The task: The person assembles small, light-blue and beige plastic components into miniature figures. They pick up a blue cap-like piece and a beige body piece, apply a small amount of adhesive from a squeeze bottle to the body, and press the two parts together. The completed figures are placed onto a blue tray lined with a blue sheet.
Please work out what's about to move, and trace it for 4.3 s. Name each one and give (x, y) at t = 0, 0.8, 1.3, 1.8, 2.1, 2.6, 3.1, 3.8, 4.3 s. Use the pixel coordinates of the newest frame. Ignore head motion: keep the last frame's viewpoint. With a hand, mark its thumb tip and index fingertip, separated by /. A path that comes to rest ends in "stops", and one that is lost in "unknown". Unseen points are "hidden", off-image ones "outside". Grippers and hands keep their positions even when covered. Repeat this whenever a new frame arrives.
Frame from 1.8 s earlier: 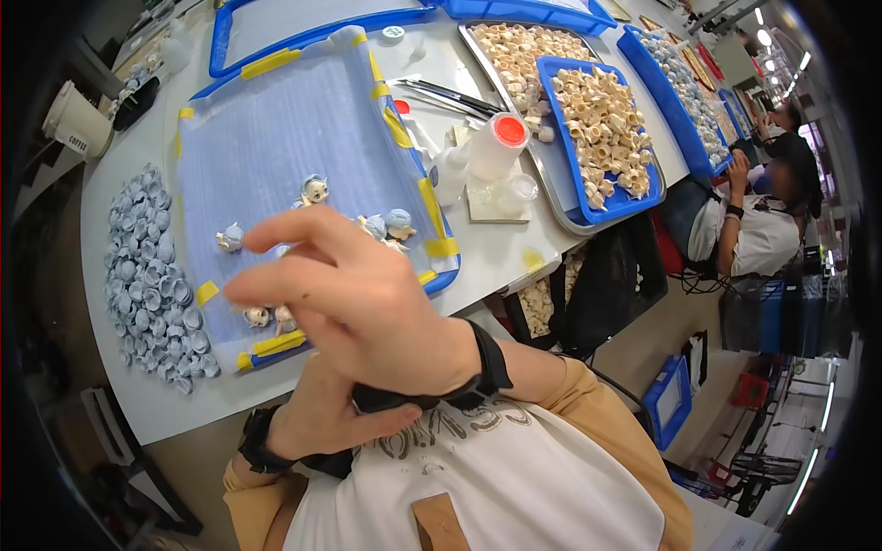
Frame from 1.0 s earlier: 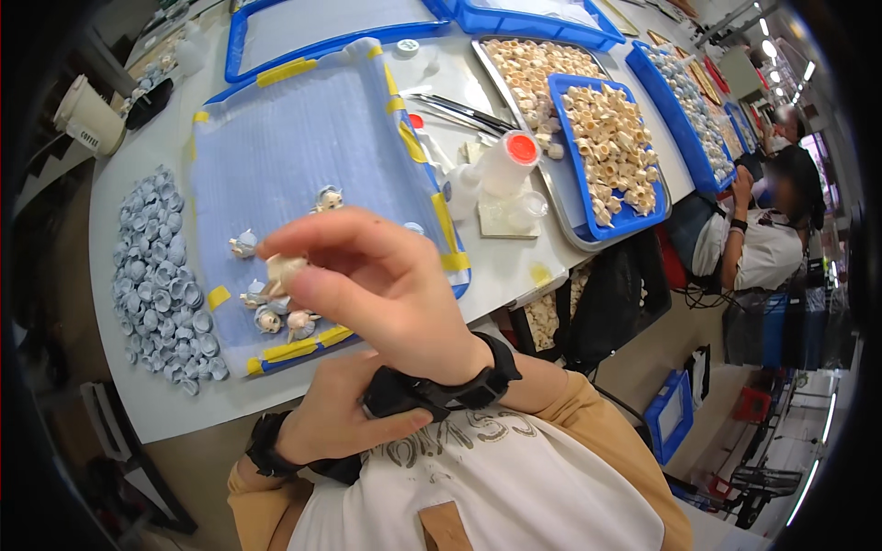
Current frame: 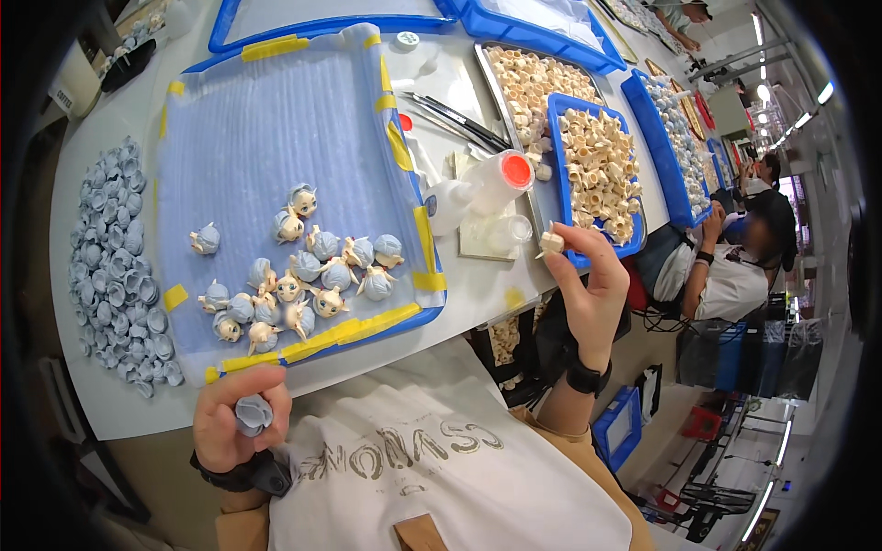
beige doll head: (551, 244) (530, 228) (532, 234) (441, 396) (359, 409) (321, 445) (393, 303) (350, 295) (356, 295)
light-blue hair cap: (252, 413) (223, 401) (244, 419) (348, 399) (346, 413) (313, 449) (370, 298) hidden hidden
light-blue hair cap: hidden hidden hidden (289, 410) (261, 406) (216, 399) (175, 388) (219, 381) (233, 390)
left hand: (227, 411)/(276, 360) (185, 408)/(237, 389) (234, 448)/(251, 393) (364, 437)/(335, 382) (372, 429)/(340, 400) (357, 491)/(293, 440) (138, 383)/(162, 369) (197, 371)/(219, 329) (222, 419)/(247, 364)
right hand: (552, 257)/(561, 226) (535, 241)/(532, 214) (535, 249)/(544, 224) (428, 413)/(442, 364) (376, 430)/(364, 386) (356, 498)/(288, 405) (386, 323)/(386, 284) (373, 356)/(356, 288) (598, 253)/(612, 234)

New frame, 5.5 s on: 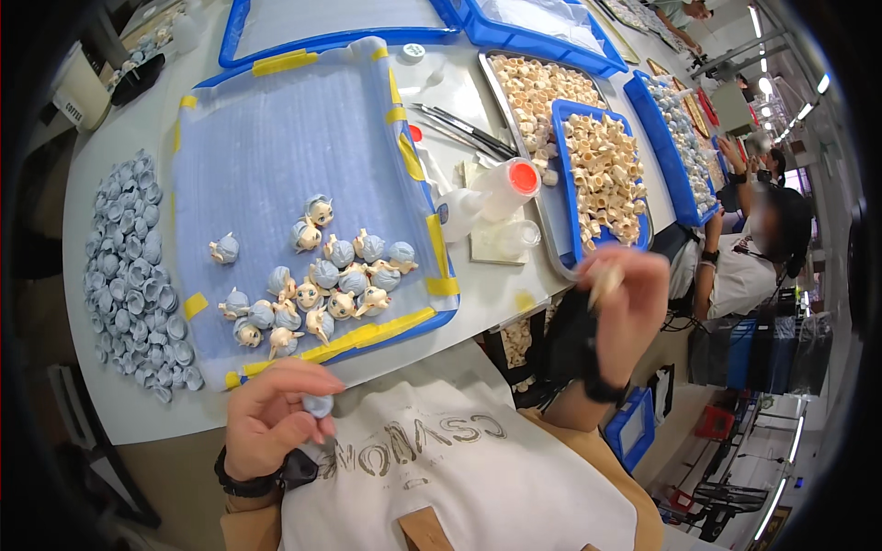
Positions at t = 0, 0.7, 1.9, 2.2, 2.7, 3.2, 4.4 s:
light-blue hair cap: (317, 404) hidden hidden (331, 388) (335, 382) (335, 376) (344, 383)
beige doll head: (605, 281) (348, 402) (365, 394) (557, 250) (536, 236) (542, 240) (354, 381)
left hand: (313, 423)/(328, 385) (342, 420)/(364, 402) (341, 399)/(362, 403) (328, 400)/(341, 375) (339, 409)/(344, 366) (342, 408)/(327, 354) (328, 366)/(353, 336)
right hand: (595, 285)/(619, 256) (384, 466)/(355, 385) (384, 418)/(367, 370) (562, 267)/(568, 230) (546, 253)/(542, 221) (543, 256)/(554, 227) (389, 393)/(352, 364)

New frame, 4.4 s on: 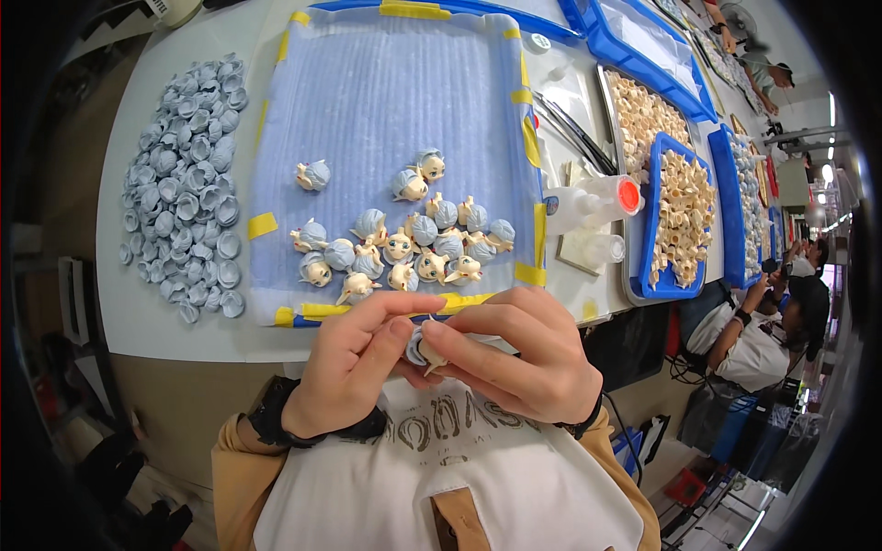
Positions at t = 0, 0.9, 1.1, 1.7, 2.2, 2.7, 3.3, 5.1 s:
light-blue hair cap: (416, 347) (411, 351) (410, 352) (360, 318) (324, 291) stops
beige doll head: (434, 347) (429, 358) (428, 360) (338, 303) (316, 298) stops
left hand: (409, 326)/(435, 301) (424, 372)/(411, 294) (418, 407)/(410, 291) (276, 316)/(238, 266) (241, 313)/(173, 272) (220, 313)/(175, 292) (181, 303)/(167, 281) (187, 286)/(178, 295)
right hand: (458, 367)/(439, 329) (441, 375)/(410, 339) (429, 380)/(420, 330) (374, 325)/(344, 292) (435, 328)/(408, 311) (481, 324)/(460, 304) (475, 377)/(468, 354) (666, 294)/(682, 268)

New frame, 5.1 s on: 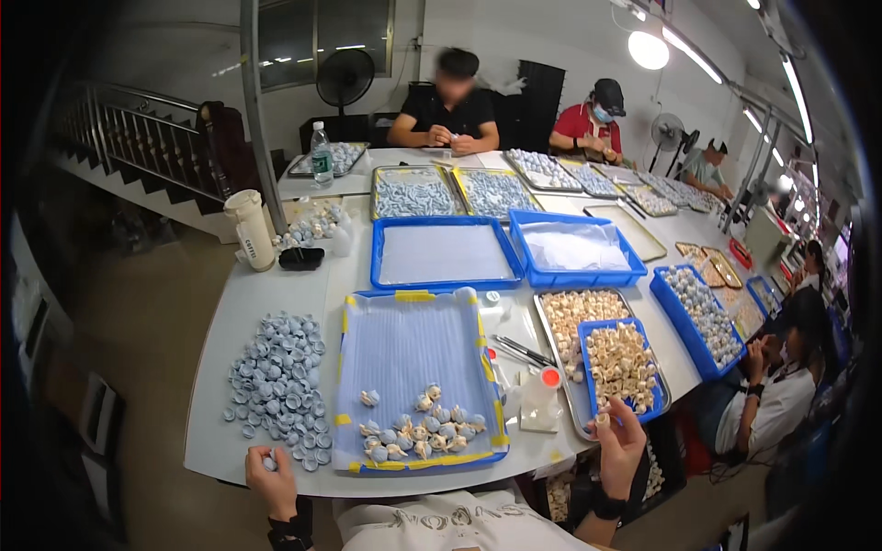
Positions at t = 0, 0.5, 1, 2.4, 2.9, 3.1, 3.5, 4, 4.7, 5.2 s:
handful of light-blue hair caps: (269, 463) (254, 467) (234, 485) (344, 462) (387, 460) (402, 465) (403, 466) (404, 467) (392, 466) (401, 476)
light-blue hair cap: hidden hidden hidden (335, 440) (398, 475) (422, 480) (427, 484) (436, 481) (422, 479) (440, 484)
beige doll head: (601, 420) (588, 431) (587, 429) (566, 415) (505, 467) (460, 480) (481, 457) (456, 479) (433, 475) (443, 473)
left hand: (275, 450)/(267, 453) (250, 465)/(248, 460) (227, 470)/(232, 453) (326, 431)/(353, 422) (388, 459)/(411, 455) (407, 463)/(426, 463) (415, 484)/(423, 460) (427, 481)/(427, 460) (416, 461)/(416, 457) (422, 469)/(419, 463)
right hand: (598, 421)/(606, 401) (584, 435)/(585, 420) (580, 441)/(584, 415) (568, 422)/(575, 412) (502, 463)/(520, 444) (450, 490)/(462, 458) (485, 460)/(477, 443) (448, 491)/(456, 459) (425, 492)/(432, 463) (421, 488)/(432, 467)

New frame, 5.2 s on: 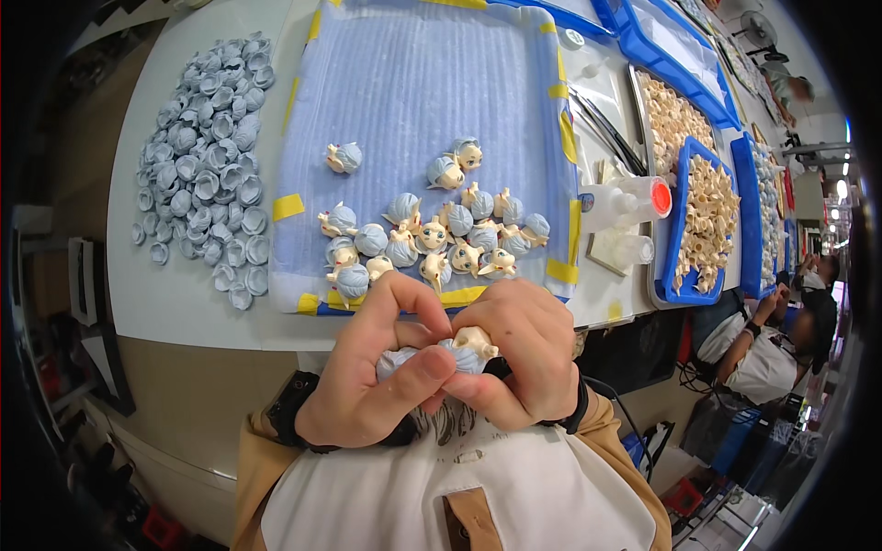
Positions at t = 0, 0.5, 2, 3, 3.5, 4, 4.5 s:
handful of light-blue hair caps: (395, 364) (330, 309) (301, 321) (298, 314) (301, 303) stops
light-blue hair cap: (462, 360) (519, 266) (544, 256) stops
beige doll head: (474, 343) (533, 265) (539, 258) stops
white glue squeeze bottle: (605, 207) (605, 207) (609, 205) (676, 308) (683, 300) stops
left hand: (445, 362)/(432, 323) (317, 328)/(335, 259) (261, 305)/(307, 330) (267, 300)/(309, 312) (267, 288)/(311, 294) (256, 284)/(309, 290) (255, 284)/(312, 293)
right hand: (433, 384)/(457, 332) (550, 297)/(564, 248) (577, 232)/(617, 217) (664, 313)/(676, 290) (672, 301)/(680, 279) stops

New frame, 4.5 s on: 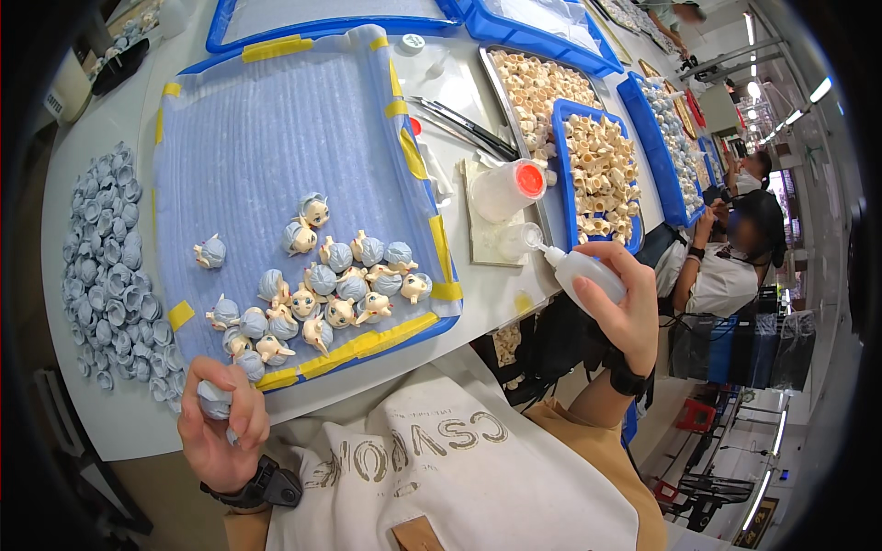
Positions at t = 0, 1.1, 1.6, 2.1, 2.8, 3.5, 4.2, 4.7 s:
handful of light-blue hair caps: (215, 402) (216, 412) (208, 412) (260, 425) hidden hidden (313, 434) (285, 425)
white glue squeeze bottle: (588, 278) (486, 246) (476, 224) (465, 227) stops
beige doll head: hidden hidden (599, 246) (581, 244) (509, 298) (326, 411) (545, 243) (544, 244)
left hand: (174, 397)/(222, 387) (180, 393)/(220, 392) (178, 392)/(211, 393) (235, 426)/(268, 404) (321, 436)/(351, 421) (311, 425)/(352, 413) (306, 428)/(356, 392) (310, 427)/(318, 383)
right hand: (580, 280)/(584, 252) (486, 257)/(533, 195) (461, 235)/(521, 166) (588, 253)/(598, 243) (402, 454)/(390, 435) (350, 432)/(324, 403) (551, 254)/(555, 228) (546, 257)/(557, 235)

